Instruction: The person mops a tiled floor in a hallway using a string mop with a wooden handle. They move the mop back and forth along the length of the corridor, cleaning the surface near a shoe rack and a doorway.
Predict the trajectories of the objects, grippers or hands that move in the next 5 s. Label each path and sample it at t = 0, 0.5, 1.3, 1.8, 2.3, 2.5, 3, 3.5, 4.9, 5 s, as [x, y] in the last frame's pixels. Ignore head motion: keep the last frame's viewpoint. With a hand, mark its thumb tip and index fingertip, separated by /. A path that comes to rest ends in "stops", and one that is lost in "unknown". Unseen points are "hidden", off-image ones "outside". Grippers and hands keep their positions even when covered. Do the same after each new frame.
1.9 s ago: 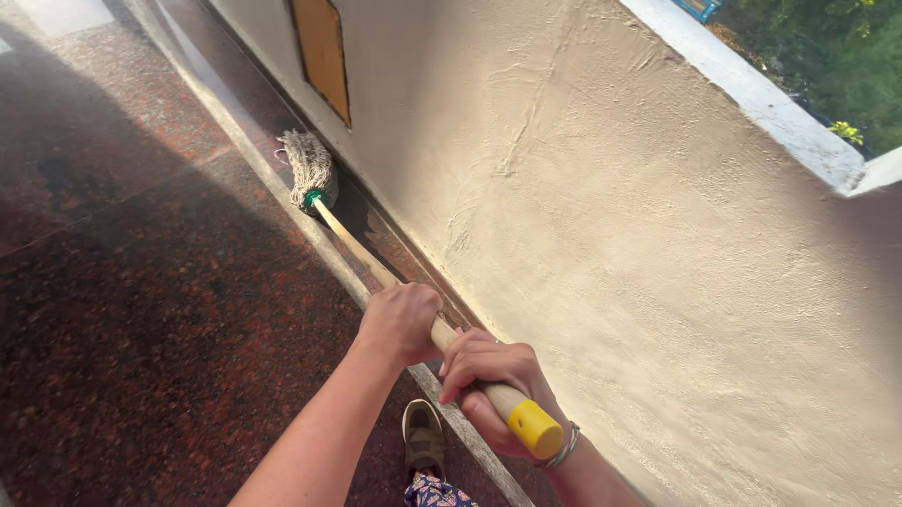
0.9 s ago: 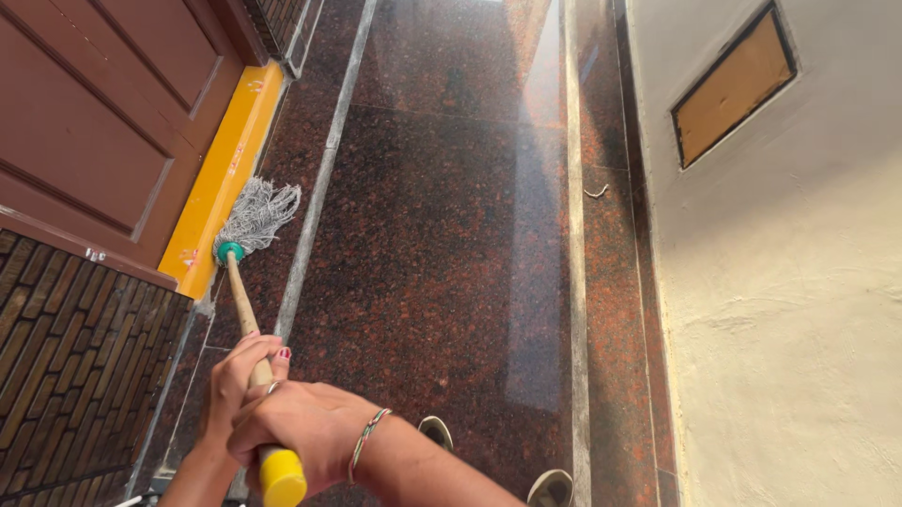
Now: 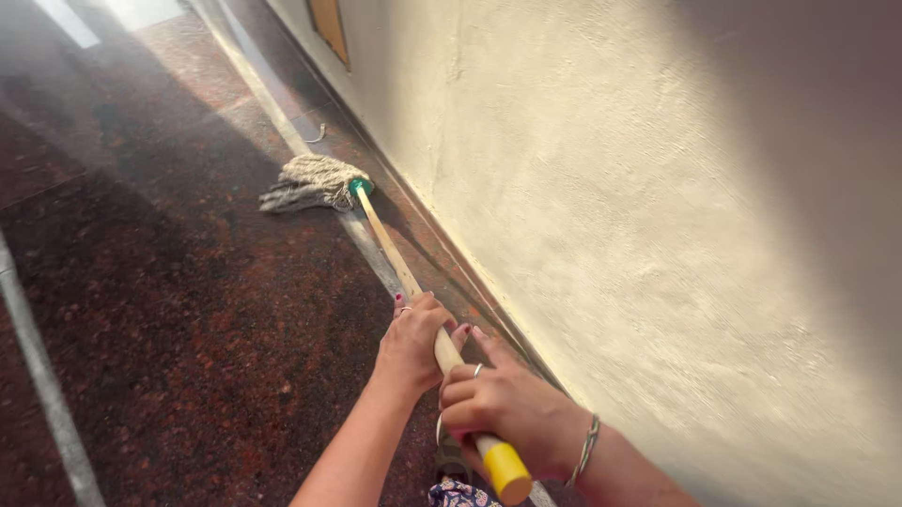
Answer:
string mop with wooden handle: [392, 253] [348, 308] outside [184, 434] [372, 291] [360, 309] [177, 381] [116, 361] [281, 344] [239, 363]
left hand: [457, 326]/[443, 324] [454, 383]/[429, 364] outside [329, 417]/[320, 432] [468, 376]/[452, 351] [445, 397]/[434, 370] [285, 400]/[274, 391] [252, 360]/[236, 364] [399, 384]/[383, 371] [360, 397]/[347, 383]
right hand: [466, 455]/[471, 442] [474, 453]/[482, 466] outside outside [474, 447]/[450, 446] [444, 459]/[443, 474] outside [221, 485]/[209, 474] [426, 421]/[407, 439] [380, 450]/[359, 470]

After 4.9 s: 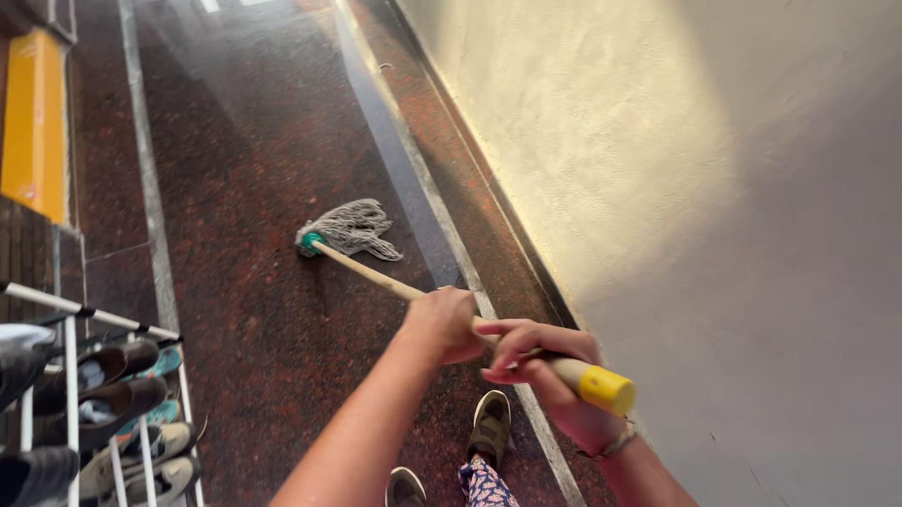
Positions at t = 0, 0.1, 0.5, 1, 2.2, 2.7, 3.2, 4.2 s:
string mop with wooden handle: [381, 279] [344, 290] [265, 326] [401, 264] [310, 251] [329, 235] [446, 199] [298, 213]
left hand: [478, 339]/[463, 326] [441, 347]/[428, 334] [372, 342]/[358, 356] [493, 296]/[478, 311] [389, 305]/[382, 297] [405, 264]/[399, 281] [522, 268]/[502, 267] [400, 265]/[384, 267]
right hand: [523, 358]/[507, 369] [478, 378]/[459, 392] [384, 427]/[361, 436] [499, 409]/[495, 405] [387, 360]/[387, 359] [421, 346]/[428, 333] [521, 290]/[519, 288] [398, 262]/[390, 265]

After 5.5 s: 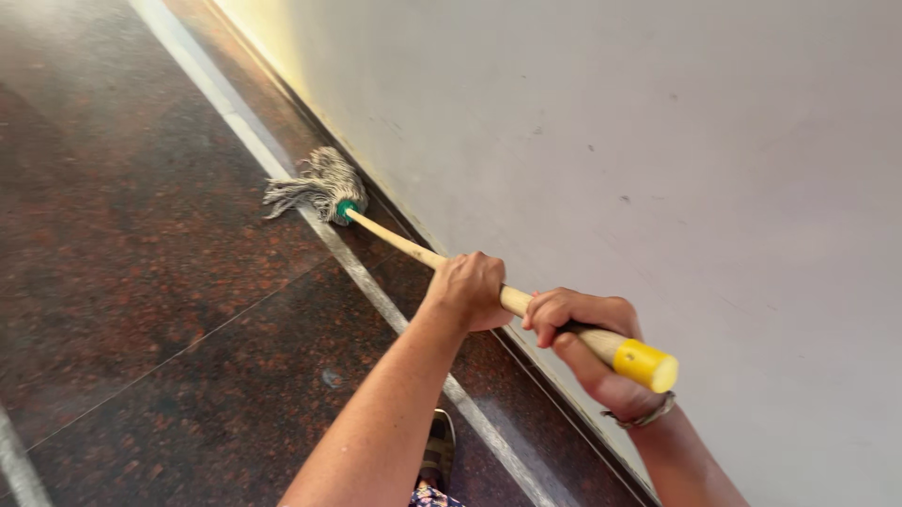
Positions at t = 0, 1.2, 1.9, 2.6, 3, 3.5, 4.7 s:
string mop with wooden handle: [407, 246] outside [388, 291] [134, 224] outside [28, 118] [212, 121]
left hand: [504, 297]/[486, 296] [69, 442]/[56, 463] [516, 332]/[502, 331] [294, 261]/[279, 255] [89, 235]/[72, 238] [184, 145]/[181, 151] [304, 195]/[299, 193]
right hand: [560, 339]/[547, 346] outside [564, 426]/[546, 435] [299, 249]/[282, 253] [13, 224]/outside [159, 153]/[140, 149] [323, 162]/[314, 161]

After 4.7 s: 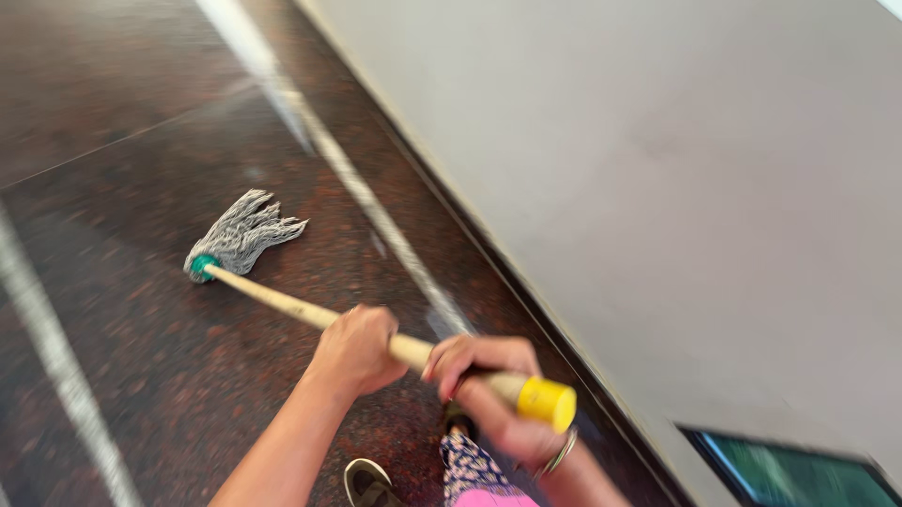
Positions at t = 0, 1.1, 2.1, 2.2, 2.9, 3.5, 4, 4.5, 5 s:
string mop with wooden handle: [286, 303] [120, 226] [253, 139] [169, 142] outside [270, 103] [272, 102] [97, 96] [54, 81]
left hand: [393, 356]/[386, 353] [268, 236]/[259, 249] [359, 204]/[351, 200] [296, 207]/[283, 204] [122, 185]/[116, 173] [356, 162]/[352, 161] [356, 158]/[344, 164] [203, 145]/[190, 154] [167, 113]/[157, 126]
right hand: [458, 390]/[451, 400] [235, 283]/[224, 287] [359, 185]/[352, 189] [286, 182]/[273, 184] [53, 163]/[32, 160] [319, 148]/[304, 142] [341, 134]/[328, 129] [166, 114]/[152, 109] [129, 97]/[118, 93]

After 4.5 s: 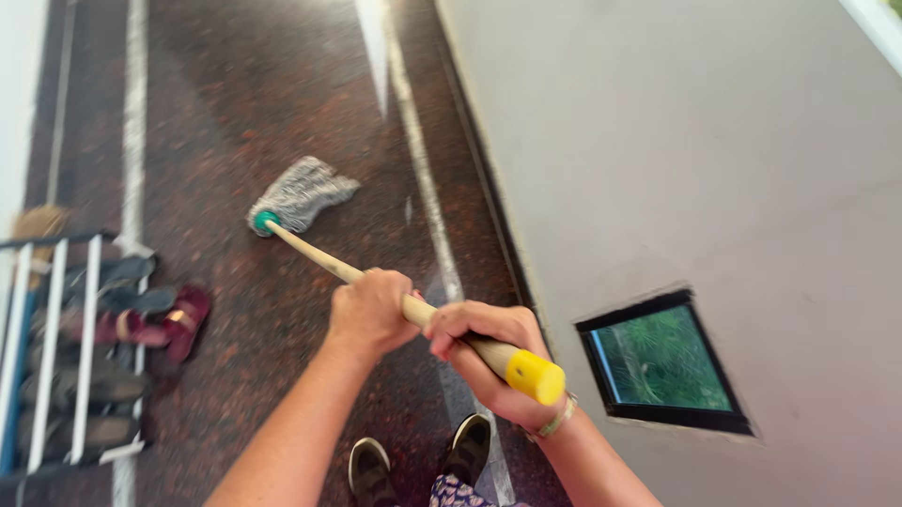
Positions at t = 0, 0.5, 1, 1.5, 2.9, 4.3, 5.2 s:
string mop with wooden handle: [320, 258] [273, 250] [496, 214] [541, 186] [418, 361] [250, 309] [418, 204]
left hand: [426, 301]/[403, 306] [390, 259]/[373, 275] [595, 240]/[573, 255] [629, 253]/[598, 254] [546, 358]/[523, 363] [410, 310]/[401, 304] [547, 247]/[524, 251]
right hand: [461, 351]/[448, 353] [420, 335]/[413, 341] [664, 323]/[660, 327] [685, 298]/[675, 297] outside [449, 315]/[438, 347] [544, 278]/[548, 291]

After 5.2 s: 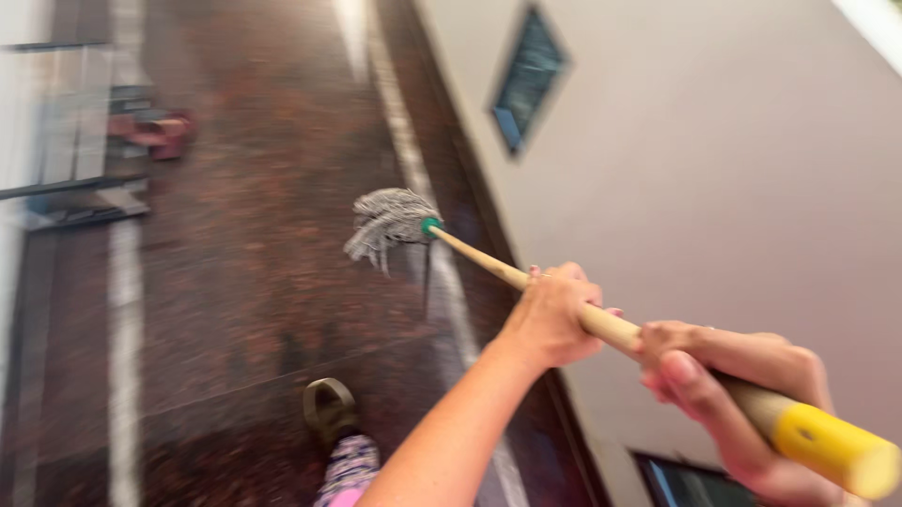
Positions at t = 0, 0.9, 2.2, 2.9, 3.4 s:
string mop with wooden handle: [490, 263] [316, 293] [333, 276] [447, 263] [193, 188]
left hand: [618, 315]/[590, 318] [465, 321]/[446, 313] [430, 326]/[432, 311] [524, 354]/[510, 345] [324, 244]/[301, 252]
right hand: [682, 367]/[677, 380] [538, 325]/[538, 337] [426, 468]/[411, 466] [551, 413]/[545, 412] [319, 261]/[303, 257]

